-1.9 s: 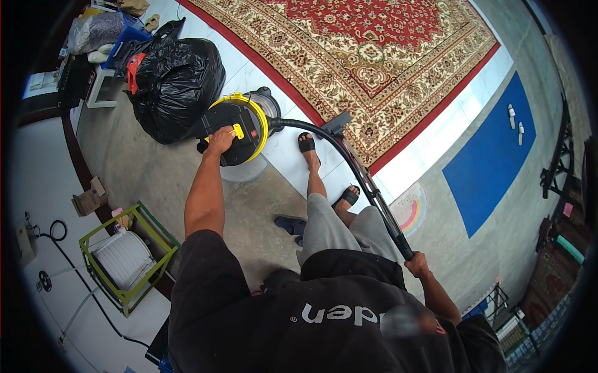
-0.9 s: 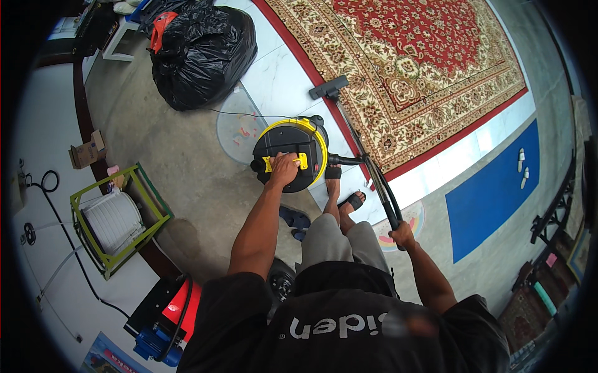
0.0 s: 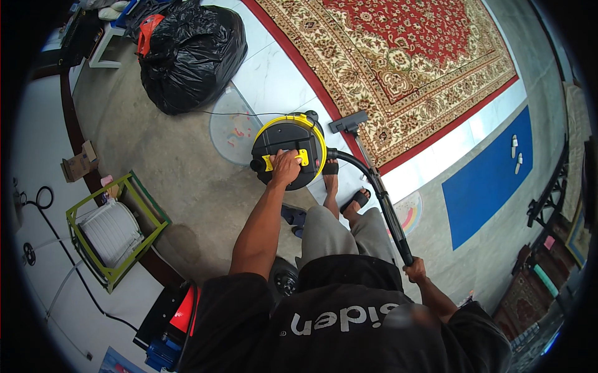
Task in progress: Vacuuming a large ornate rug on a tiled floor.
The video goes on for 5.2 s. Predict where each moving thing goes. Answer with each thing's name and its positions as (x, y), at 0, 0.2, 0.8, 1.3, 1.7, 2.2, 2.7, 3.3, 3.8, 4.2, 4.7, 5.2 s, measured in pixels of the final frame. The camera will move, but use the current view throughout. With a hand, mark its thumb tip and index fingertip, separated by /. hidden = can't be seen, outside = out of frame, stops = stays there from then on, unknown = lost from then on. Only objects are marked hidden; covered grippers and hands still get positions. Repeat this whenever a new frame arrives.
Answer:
black and yellow vacuum canister: (289, 151) (288, 154) (294, 157) (296, 158) (299, 166) (297, 176) (292, 179) (298, 174) (296, 174) (309, 171) (304, 171) (304, 174)
vacuum wand with floor nozzle and hose: (376, 183) (374, 186) (362, 155) (355, 150) (349, 134) (357, 171) (367, 177) (381, 215) (376, 203) (374, 207) (383, 243) (403, 151)
left hand: (300, 160)/(296, 159) (297, 161)/(294, 159) (290, 149)/(286, 147) (289, 147)/(285, 146) (294, 165)/(290, 163) (297, 174)/(293, 172) (293, 177)/(289, 174) (293, 175)/(289, 172) (283, 174)/(280, 170) (286, 170)/(282, 166) (280, 168)/(276, 165) (288, 173)/(284, 169)
right hand: (405, 267)/(407, 267) (398, 269)/(400, 268) (384, 228)/(387, 229) (375, 226)/(378, 228) (368, 207)/(373, 211) (382, 239)/(386, 239) (393, 244)/(395, 243) (395, 279)/(396, 277) (389, 269)/(391, 266) (376, 276)/(377, 275) (383, 309)/(385, 306) (406, 212)/(405, 218)

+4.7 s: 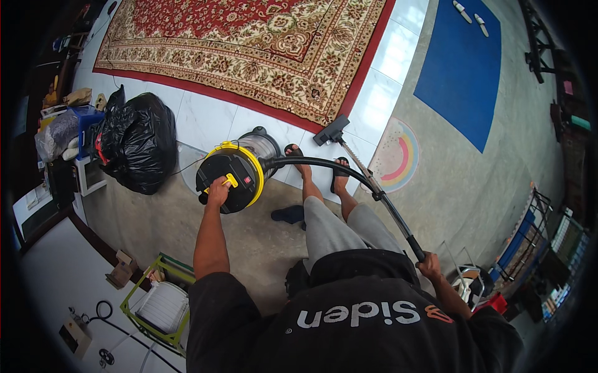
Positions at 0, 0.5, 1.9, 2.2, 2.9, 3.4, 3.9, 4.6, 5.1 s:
black and yellow vacuum canister: (235, 173) (233, 176) (218, 177) stops
vacuum wand with floor nozzle and hose: (378, 192) (304, 94) (424, 172) (416, 155) (419, 168) (426, 170) (424, 155) (399, 125) (411, 149)
black power cord: (191, 165) (191, 165) (192, 164) (186, 170) (200, 159) (204, 158) (174, 187) (184, 50) (265, 86)
left hand: (230, 183)/(227, 182) (237, 182)/(235, 181) (219, 150)/(218, 158) (250, 144)/(245, 149) (248, 142)/(245, 142) (254, 134)/(251, 133) (145, 208)/(148, 201) (183, 52)/(190, 53) (243, 142)/(229, 135)
right hand: (419, 264)/(421, 258) (350, 146)/(364, 152) (474, 246)/(477, 260) (467, 254)/(476, 252) (465, 182)/(473, 183) (492, 184)/(499, 189) (482, 159)/(489, 165) (428, 151)/(428, 161) (435, 221)/(432, 232)

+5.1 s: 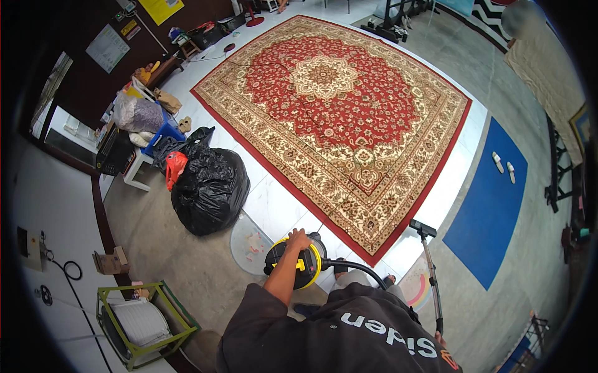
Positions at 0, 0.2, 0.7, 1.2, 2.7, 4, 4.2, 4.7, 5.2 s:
black and yellow vacuum canister: (299, 262) (302, 259) (313, 264) (358, 265) (488, 125) (503, 114) (502, 113) (502, 115) (511, 119)
vacuum wand with floor nozzle and hose: (433, 278) (442, 271) (465, 246) (497, 211) (508, 100) (466, 105) (461, 105) (448, 141) (455, 146)
left hand: (314, 242)/(303, 231) (291, 278)/(278, 267) (291, 274)/(282, 269) (299, 261)/(291, 266) (445, 164)/(443, 171) (479, 149)/(479, 157) (480, 146)/(480, 153) (481, 147)/(482, 150) (479, 142)/(481, 143)
right hand: (439, 330)/(434, 340) (447, 327)/(440, 337) (470, 304)/(465, 312) (504, 266)/(501, 274) (533, 127)/(535, 132) (481, 84)/(478, 83) (476, 83)/(473, 81) (462, 116)/(457, 115) (466, 118)/(462, 116)

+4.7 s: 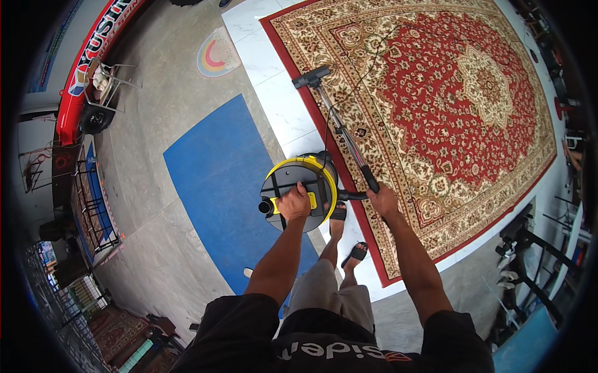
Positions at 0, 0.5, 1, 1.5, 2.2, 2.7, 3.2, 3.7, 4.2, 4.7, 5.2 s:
black and yellow vacuum canister: (300, 193) (297, 194) (293, 190) (293, 191) (294, 190) (292, 191) (291, 190) (321, 228) (324, 240) stops
vacuum wand with floor nozzle and hose: (340, 129) (326, 130) (309, 101) (309, 110) (303, 87) (323, 130) (360, 203) (377, 231) (361, 198) (352, 173) (365, 186)
left hand: (296, 184)/(294, 192) (305, 183)/(303, 193) (298, 182)/(299, 193) (299, 183)/(300, 194) (304, 181)/(304, 192) (298, 180)/(298, 191) (294, 173)/(291, 182) (332, 220)/(325, 229) (335, 234)/(331, 242) stops
right hand: (367, 194)/(373, 194) (359, 191)/(366, 193) (339, 155)/(352, 160) (340, 166)/(351, 171) (338, 137)/(351, 144) (353, 192)/(364, 197) (379, 263)/(386, 263) (396, 286)/(401, 285) (388, 259)/(395, 260) (373, 236)/(383, 239) (380, 250)/(387, 253)

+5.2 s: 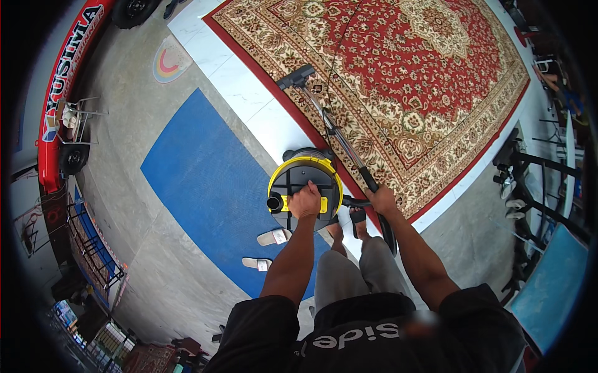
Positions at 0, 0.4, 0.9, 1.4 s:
vacuum wand with floor nozzle and hose: (334, 130) (360, 165) (355, 150) (348, 135)
right hand: (369, 192)/(378, 195) (392, 223)/(397, 227) (392, 210)/(398, 213) (386, 199)/(393, 204)

